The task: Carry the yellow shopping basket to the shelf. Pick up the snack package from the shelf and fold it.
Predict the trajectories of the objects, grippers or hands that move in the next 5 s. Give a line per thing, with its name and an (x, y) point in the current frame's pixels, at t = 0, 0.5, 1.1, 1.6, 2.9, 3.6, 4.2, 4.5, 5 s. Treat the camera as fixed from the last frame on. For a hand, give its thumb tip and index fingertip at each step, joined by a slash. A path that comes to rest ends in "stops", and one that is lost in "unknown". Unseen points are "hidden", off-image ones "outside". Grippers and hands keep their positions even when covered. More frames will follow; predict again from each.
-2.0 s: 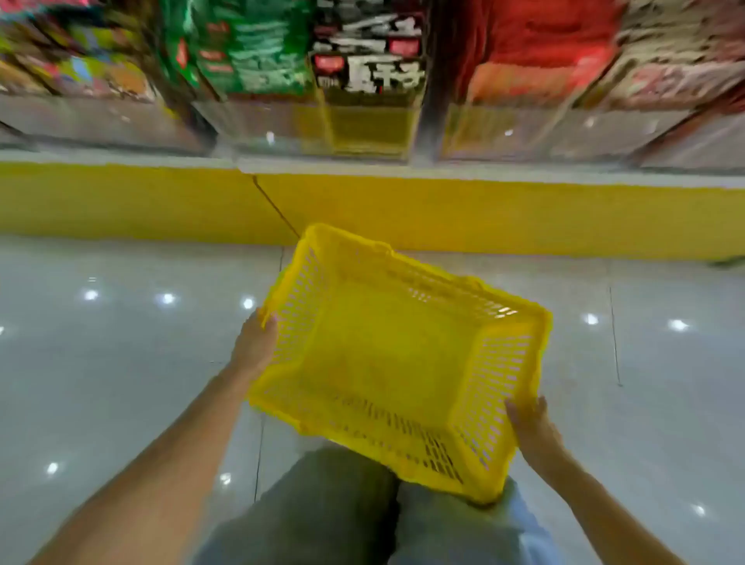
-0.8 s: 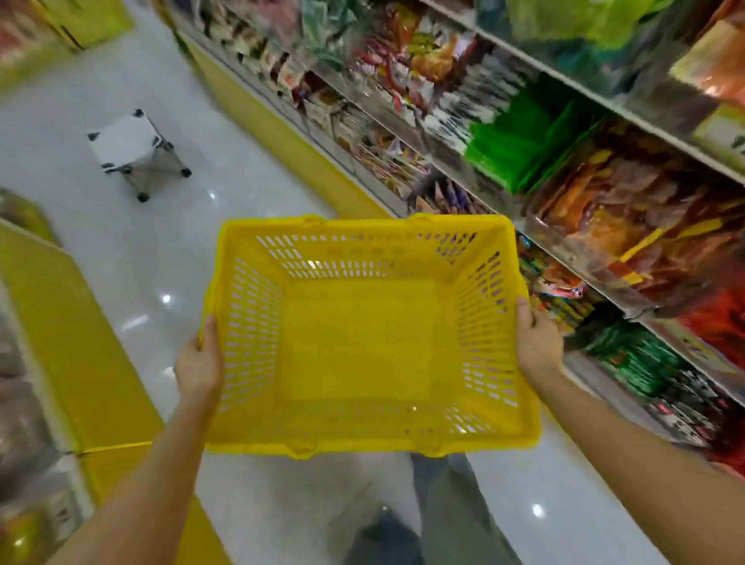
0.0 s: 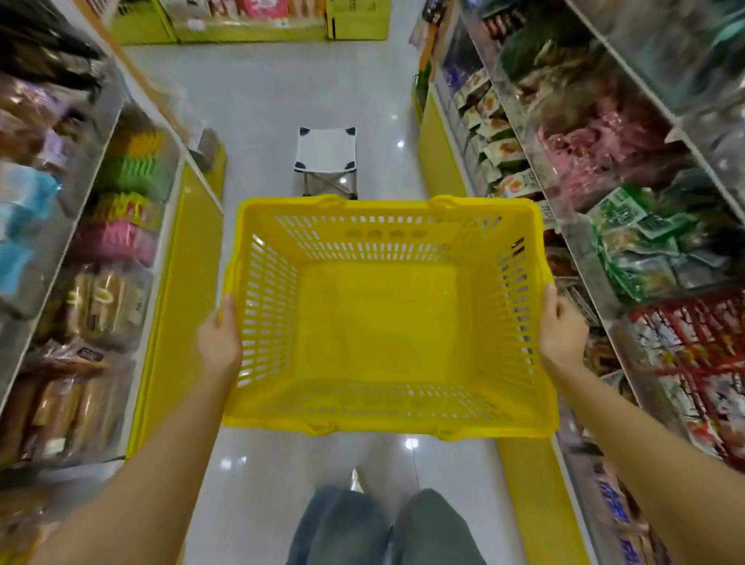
yellow shopping basket: (389, 317) (356, 157) (318, 51) (331, 11) (381, 19) (381, 98) (381, 128) stops
left hand: (225, 295)/(240, 323) (230, 144)/(238, 168) (227, 46)/(240, 63) outside/(262, 18) outside/(356, 2) (368, 74)/(363, 81) (373, 101)/(371, 107) (373, 102)/(372, 108) (383, 102)/(379, 107)
right hand: (550, 283)/(544, 311) (476, 124)/(470, 151) (413, 38)/(411, 55) (416, 3)/(417, 29) (423, 56)/(419, 73) (411, 130)/(408, 141) (411, 156)/(409, 167) (409, 162)/(406, 170) (413, 162)/(409, 169)

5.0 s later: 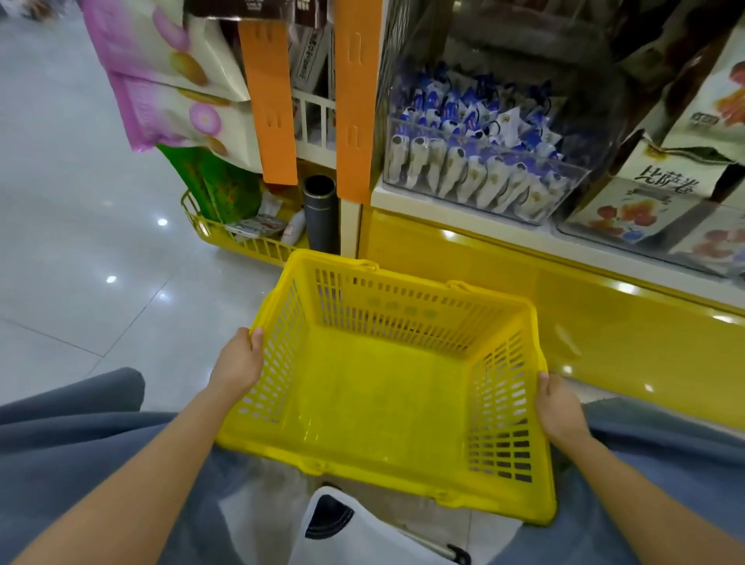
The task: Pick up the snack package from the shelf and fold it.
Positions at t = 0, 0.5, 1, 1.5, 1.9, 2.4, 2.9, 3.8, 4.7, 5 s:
yellow shopping basket: (390, 384) (409, 303) stops
blue and white cookie packet: hidden hidden (410, 131) (434, 63) (398, 228) (408, 249) (420, 211) (412, 266) (397, 198) (384, 209)
left hand: (258, 329)/(250, 344) (392, 152)/(401, 121) (409, 143)/(421, 119) (405, 136)/(405, 116) (410, 225)/(408, 200) (404, 206)/(418, 221) (420, 227)/(411, 219) (410, 225)/(410, 233) (374, 197)/(374, 189) (382, 199)/(395, 195)
right hand: (541, 372)/(536, 390) (494, 168)/(483, 158) (402, 116)/(403, 117) (478, 18)/(470, 21) (427, 185)/(407, 198) (412, 216)/(411, 210) (451, 197)/(454, 197) (414, 232)/(417, 232) (432, 217)/(429, 211) (402, 245)/(402, 236)

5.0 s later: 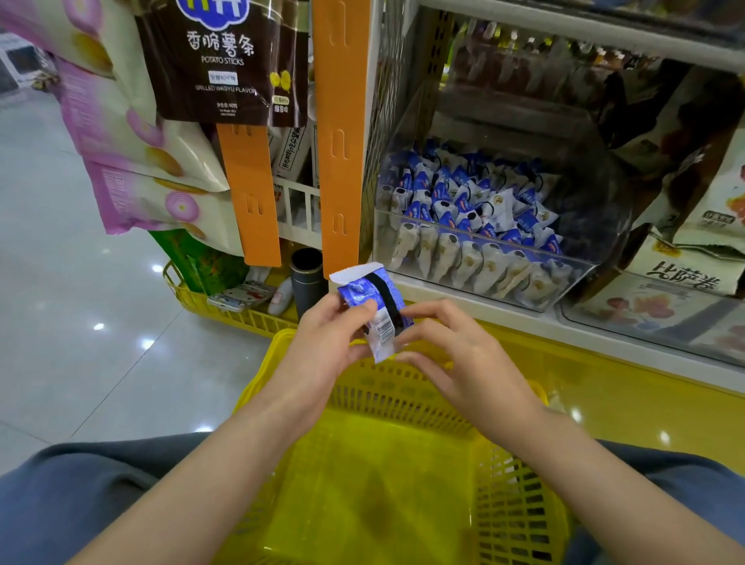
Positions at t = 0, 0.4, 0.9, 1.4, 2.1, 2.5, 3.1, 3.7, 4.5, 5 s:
blue and white cookie packet: (372, 309) (390, 332) (383, 333) (390, 333) (391, 339) (384, 327) (413, 325) (424, 278) (322, 221) (369, 280)
blue and white cookie packet: hidden hidden hidden hidden hidden hidden hidden hidden (412, 159) (380, 337)
left hand: (370, 299)/(386, 290) (403, 325)/(408, 299) (387, 325)/(389, 301) (381, 317)/(366, 295) (371, 331)/(385, 316) (372, 322)/(399, 311) (409, 298)/(428, 303) (428, 286)/(426, 270) (297, 213)/(328, 220) (346, 268)/(373, 267)
right hand: (393, 353)/(394, 340) (406, 328)/(406, 314) (388, 347)/(390, 320) (392, 338)/(392, 325) (386, 346)/(398, 321) (388, 344)/(384, 306) (402, 358)/(424, 321) (495, 230)/(486, 213) (424, 115)/(422, 122) (381, 253)/(373, 272)

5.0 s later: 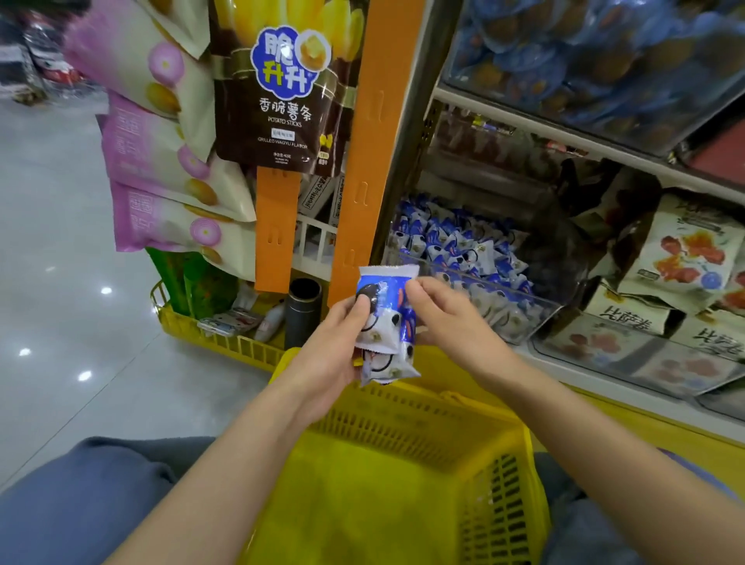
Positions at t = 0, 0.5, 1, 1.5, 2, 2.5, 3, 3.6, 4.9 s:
blue and white cookie packet: (383, 306) (455, 225) (408, 250) (402, 261) (397, 264) stops
blue and white cookie packet: (393, 355) (380, 317) (356, 282) (360, 283) (357, 285) (365, 286) (399, 308) (407, 376) (400, 357)
left hand: (369, 294)/(386, 296) (384, 317)/(383, 304) (359, 276)/(356, 270) (364, 277)/(361, 268) (361, 278)/(358, 270) (367, 277)/(362, 269) (398, 302)/(392, 280) (409, 333)/(413, 339) (386, 323)/(396, 330)
right hand: (400, 283)/(389, 299) (458, 221)/(457, 231) (410, 242)/(424, 243) (399, 252)/(400, 241) (392, 252)/(393, 244) (398, 248)/(398, 231) (407, 288)/(396, 284) (414, 343)/(417, 346) (401, 372)/(408, 351)

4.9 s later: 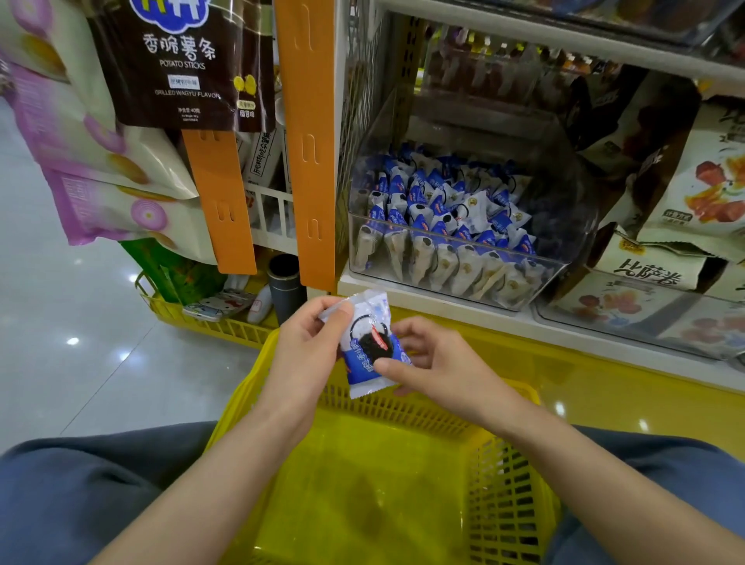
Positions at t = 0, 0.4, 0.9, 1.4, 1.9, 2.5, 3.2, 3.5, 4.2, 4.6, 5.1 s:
blue and white cookie packet: (368, 343) (375, 327) (374, 338) (371, 340) (366, 335) (370, 325) (319, 265) (320, 252) (330, 269) (358, 259) (393, 283)
blue and white cookie packet: hidden hidden hidden hidden hidden hidden hidden (403, 232) (364, 310) (341, 301) (332, 285)
left hand: (350, 304)/(362, 311) (370, 310)/(379, 311) (373, 326)/(374, 308) (377, 329)/(369, 321) (362, 321)/(355, 310) (367, 310)/(385, 312) (319, 256)/(323, 239) (319, 245)/(322, 230) (321, 256)/(366, 262) (344, 267)/(348, 259) (322, 260)/(316, 247)
right hand: (369, 360)/(376, 335) (389, 366)/(390, 327) (371, 343)/(382, 300) (384, 336)/(378, 303) (383, 319)/(371, 302) (384, 349)/(373, 330) (386, 208)/(396, 207) (394, 214)/(395, 209) (374, 236)/(367, 236) (369, 241)/(369, 240) (400, 273)/(402, 266)

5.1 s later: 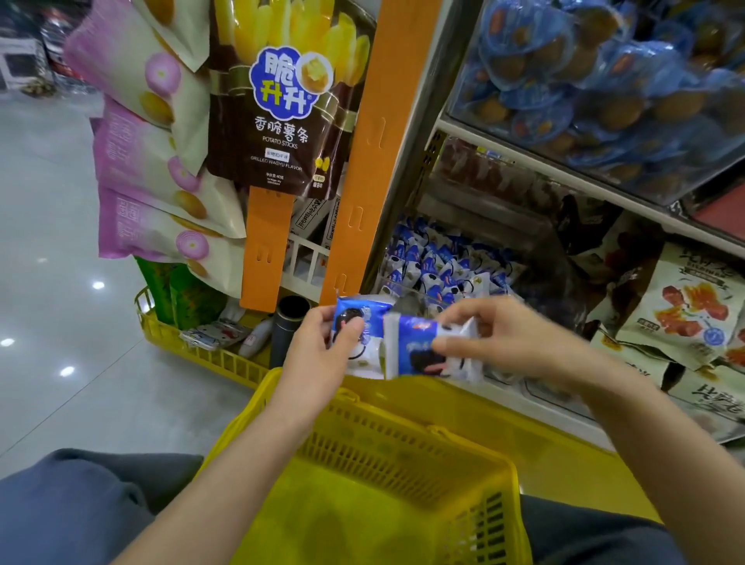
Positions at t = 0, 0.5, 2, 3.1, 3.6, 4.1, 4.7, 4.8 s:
blue and white cookie packet: (431, 348) (427, 264) (415, 309) stops
blue and white cookie packet: (361, 338) (341, 315) (403, 394) (396, 411) (406, 403) (382, 365) (400, 380) (401, 383)
left hand: (358, 315)/(351, 302) (334, 294)/(327, 285) (403, 355)/(406, 364) (393, 374)/(398, 384) (387, 368)/(391, 371) (375, 354)/(392, 358) (397, 393)/(388, 352) (404, 401)/(397, 362)
right hand: (429, 338)/(430, 332) (426, 250)/(435, 272) (407, 358)/(405, 361) (407, 381)/(402, 378) (419, 370)/(418, 376) (399, 398)/(396, 390) (407, 382)/(407, 371) (407, 383)/(409, 373)

